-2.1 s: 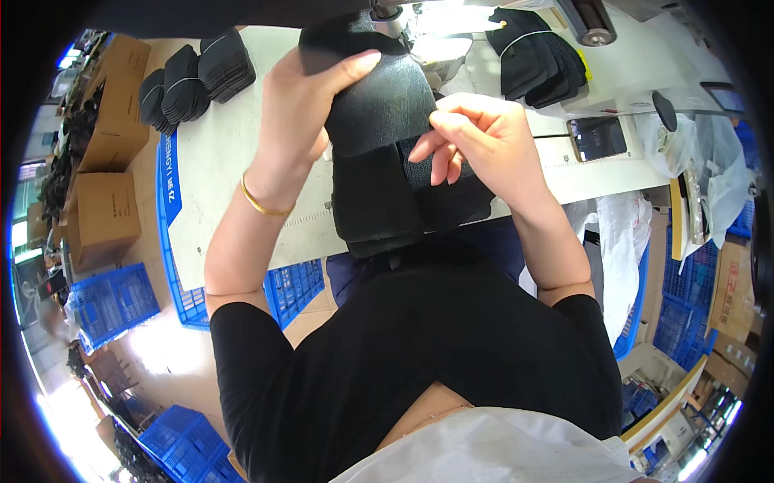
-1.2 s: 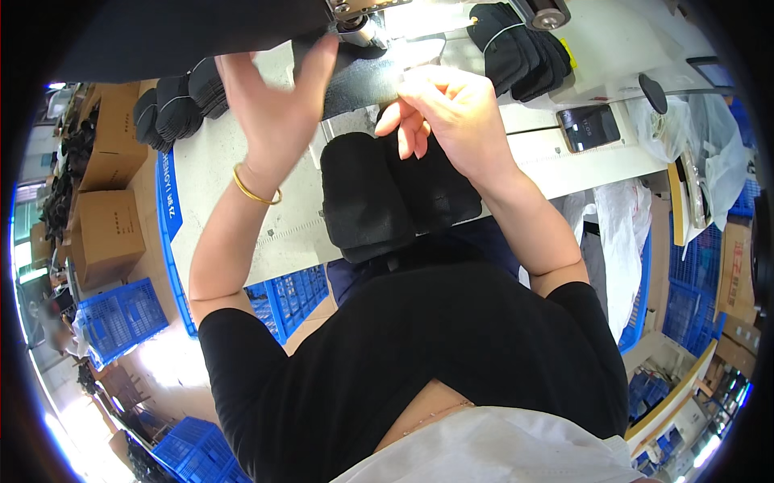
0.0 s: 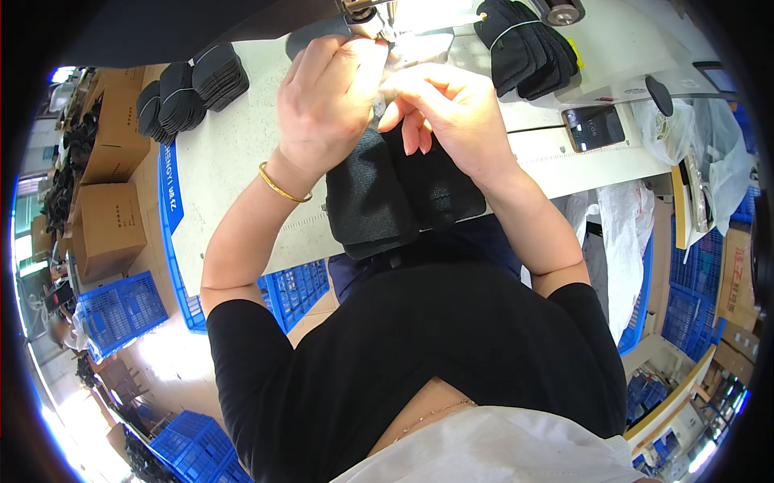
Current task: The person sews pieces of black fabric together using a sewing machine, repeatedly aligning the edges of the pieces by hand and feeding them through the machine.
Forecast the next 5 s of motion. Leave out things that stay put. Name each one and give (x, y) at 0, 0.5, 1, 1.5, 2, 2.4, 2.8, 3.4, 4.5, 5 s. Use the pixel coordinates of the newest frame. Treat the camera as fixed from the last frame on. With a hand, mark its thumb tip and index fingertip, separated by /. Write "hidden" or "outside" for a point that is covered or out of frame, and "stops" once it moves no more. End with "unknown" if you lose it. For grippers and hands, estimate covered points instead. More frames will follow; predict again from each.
black fabric piece: (324, 36) (343, 36) (334, 26) (327, 28) (344, 26) (338, 45) (341, 43) (332, 36) (351, 50) (349, 85)
left hand: (363, 74)/(381, 51) (358, 70)/(371, 47) (357, 62)/(368, 42) (359, 63)/(372, 43) (350, 66)/(361, 38) (360, 97)/(378, 69) (355, 90)/(375, 69) (364, 88)/(376, 61) (345, 70)/(361, 46) (371, 139)/(387, 112)
right hand: (401, 86)/(386, 99) (408, 94)/(392, 103) (411, 100)/(393, 110) (404, 107)/(388, 117) (406, 100)/(387, 111) (419, 79)/(406, 99) (410, 85)/(404, 107) (408, 75)/(396, 95) (408, 87)/(396, 99) (413, 125)/(401, 141)

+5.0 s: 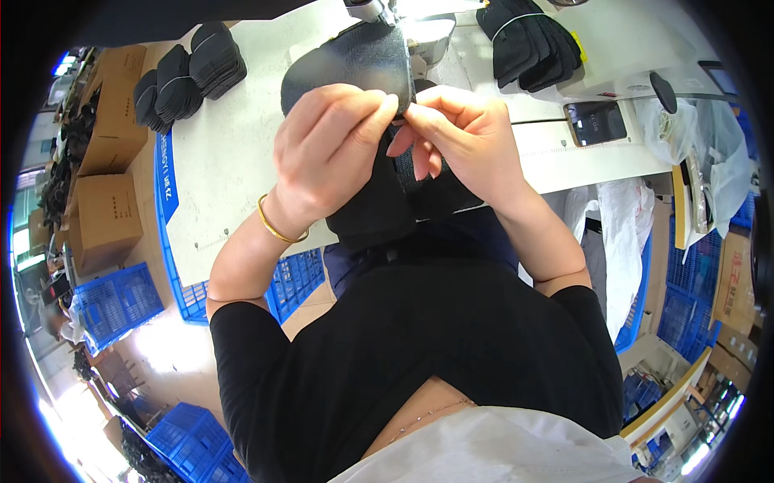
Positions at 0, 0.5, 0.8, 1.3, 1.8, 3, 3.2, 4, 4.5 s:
black fabric piece: (348, 70) (346, 62) (327, 41) (301, 25) (344, 21) (348, 46) (336, 26) (355, 46) hidden
smooth black fabric piece: (374, 193) (374, 193) (374, 193) (374, 193) (374, 193) (374, 193) (374, 193) (374, 193) (348, 181)
black mesh fabric piece with loop: (440, 184) (440, 184) (440, 184) (440, 184) (440, 184) (440, 184) (440, 184) (442, 156) (442, 148)
left hand: (369, 125)/(387, 97) (375, 114)/(389, 90) (369, 85)/(384, 64) (364, 52)/(376, 30) (367, 52)/(380, 30) (378, 105)/(397, 73) (377, 83)/(395, 53) outside (383, 186)/(343, 123)
right hand: (412, 111)/(401, 127) (421, 98)/(406, 122) (416, 67)/(399, 90) (411, 71)/(391, 80) (398, 82)/(384, 90) (410, 91)/(383, 88) (407, 82)/(382, 83) (443, 152)/(470, 103) (449, 145)/(466, 98)

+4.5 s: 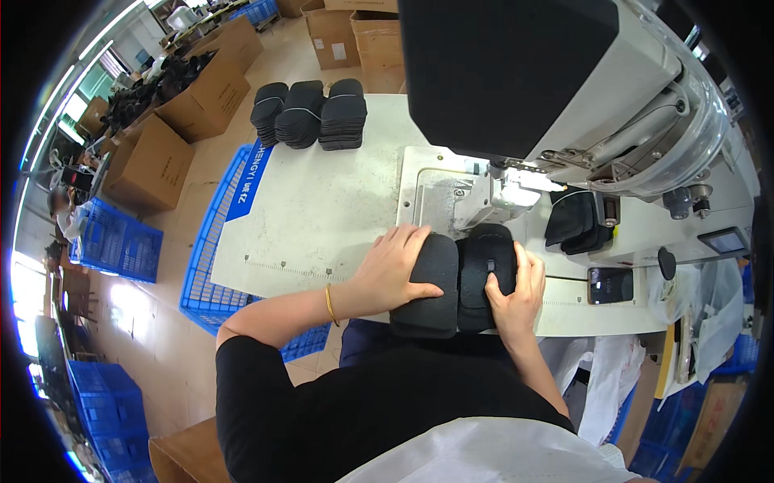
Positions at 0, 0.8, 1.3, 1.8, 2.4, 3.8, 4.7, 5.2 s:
smooth black fabric piece: (427, 278) (441, 264) (459, 244) (462, 230) (478, 191) (490, 177) (490, 206) (489, 220)
black mesh fabric piece with loop: (487, 279) (502, 261) (476, 240) hidden hidden hidden hidden hidden
left hand: (436, 292)/(427, 231) (432, 251)/(426, 216) (437, 222)/(434, 203) (447, 214)/(443, 190) (453, 148)/(456, 145) (472, 201)/(488, 184) (459, 220)/(490, 209) (451, 255)/(480, 239)
right hand: (494, 278)/(519, 246) (528, 263)/(541, 255) (478, 275)/(481, 269) (486, 264)/(484, 255) (503, 217)/(490, 229) (491, 213)/(479, 223) (484, 236)/(472, 236) (488, 247)/(476, 257)

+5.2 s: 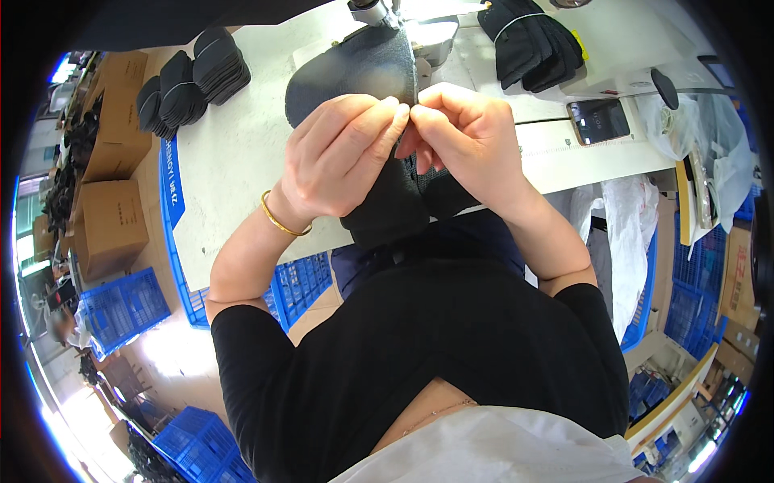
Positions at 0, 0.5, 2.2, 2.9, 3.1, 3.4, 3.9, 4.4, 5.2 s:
smooth black fabric piece: (353, 75) (335, 55) (362, 74) (357, 38) (369, 63) (354, 55) hidden hidden hidden
smooth black fabric piece: (383, 193) (383, 193) (383, 193) (383, 193) (383, 193) (383, 193) (383, 178) (375, 151) (331, 92)
black mesh fabric piece with loop: (447, 187) (447, 187) (447, 187) (447, 187) (447, 187) (451, 145) (447, 147) (379, 64) hidden
left hand: (377, 142)/(398, 108) (368, 97)/(380, 73) (370, 137)/(393, 94) (368, 90)/(393, 60) (366, 83)/(349, 44) (311, 13)/(322, 14) (384, 174)/(355, 124) (375, 123)/(370, 98) (335, 63)/(322, 44)
right hand: (416, 113)/(408, 131) (418, 77)/(408, 101) (404, 102)/(393, 110) (408, 80)/(391, 83) (421, 96)/(419, 89) (449, 155)/(479, 110) (453, 149)/(473, 109) (436, 99)/(422, 87) (424, 113)/(417, 122)

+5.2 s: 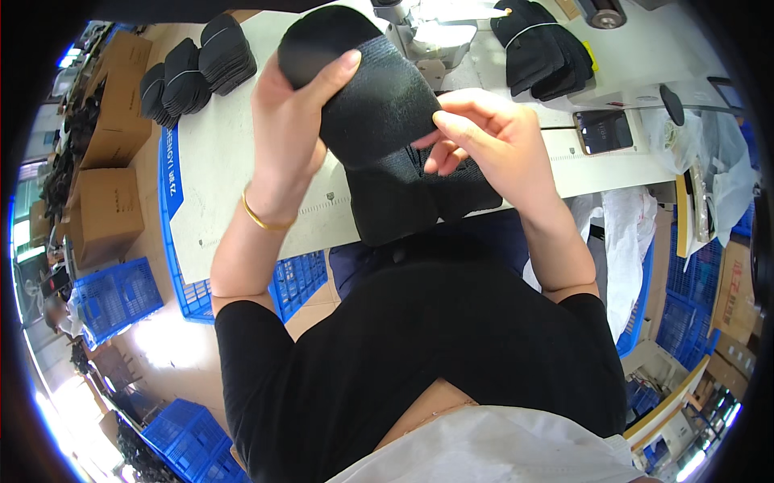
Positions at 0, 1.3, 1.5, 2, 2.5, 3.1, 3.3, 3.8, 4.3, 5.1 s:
smooth black fabric piece: (360, 87) (374, 27) (362, 16) (348, 23) (342, 22) (404, 72) (380, 70) (385, 79) (368, 50) (332, 26)
left hand: (354, 58)/(342, 38) (369, 73)/(394, 50) (370, 66)/(396, 40) (387, 66)/(405, 37) (385, 59)/(406, 35) (394, 75)/(417, 50) (404, 106)/(432, 74) (402, 137)/(425, 112) (388, 99)/(403, 71) (387, 62)/(398, 37)
right hand: (441, 116)/(432, 124) (428, 64)/(417, 89) (427, 64)/(419, 91) (425, 75)/(410, 82) (438, 88)/(425, 95) (438, 103)/(424, 110) (434, 116)/(425, 128) (439, 121)/(430, 144) (440, 79)/(422, 108) (432, 81)/(417, 91)

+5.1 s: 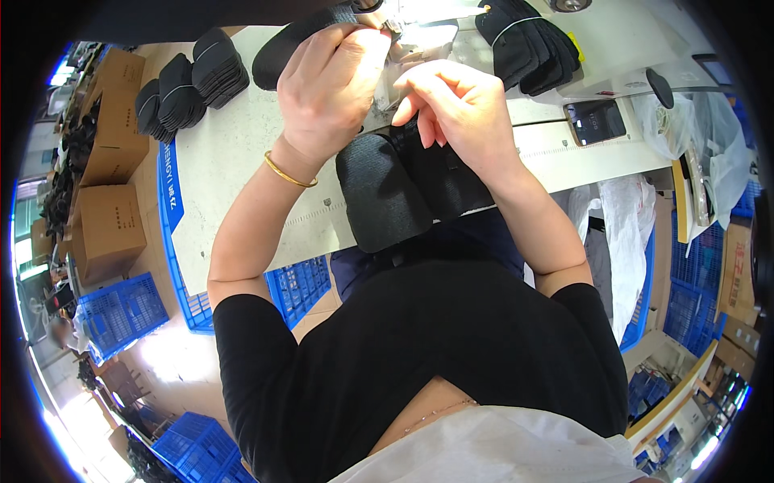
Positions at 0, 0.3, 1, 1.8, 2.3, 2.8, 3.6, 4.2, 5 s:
smooth black fabric piece: (308, 36) (313, 38) (342, 51) (360, 80) (362, 59) (349, 37) hidden hidden hidden
smooth black fabric piece: (382, 192) (382, 192) (382, 192) (382, 192) (382, 192) (382, 192) (382, 192) (388, 178) (346, 126)
black mesh fabric piece with loop: (449, 173) (449, 173) (449, 173) (449, 173) (449, 173) (449, 173) (448, 161) (449, 154) (396, 102)
left hand: (369, 67)/(377, 42) (375, 75)/(382, 44) (315, 66)/(333, 36) (377, 151)/(394, 104) (394, 121)/(409, 76) (391, 101)/(402, 63) (341, 81)/(310, 65) (382, 165)/(361, 135) (324, 107)/(313, 91)
right hand: (414, 82)/(400, 93) (415, 85)/(403, 97) (428, 99)/(416, 105) (407, 128)/(382, 120) (419, 105)/(396, 94) (409, 86)/(390, 81) (452, 155)/(470, 117) (474, 111)/(475, 87) (431, 149)/(430, 144)

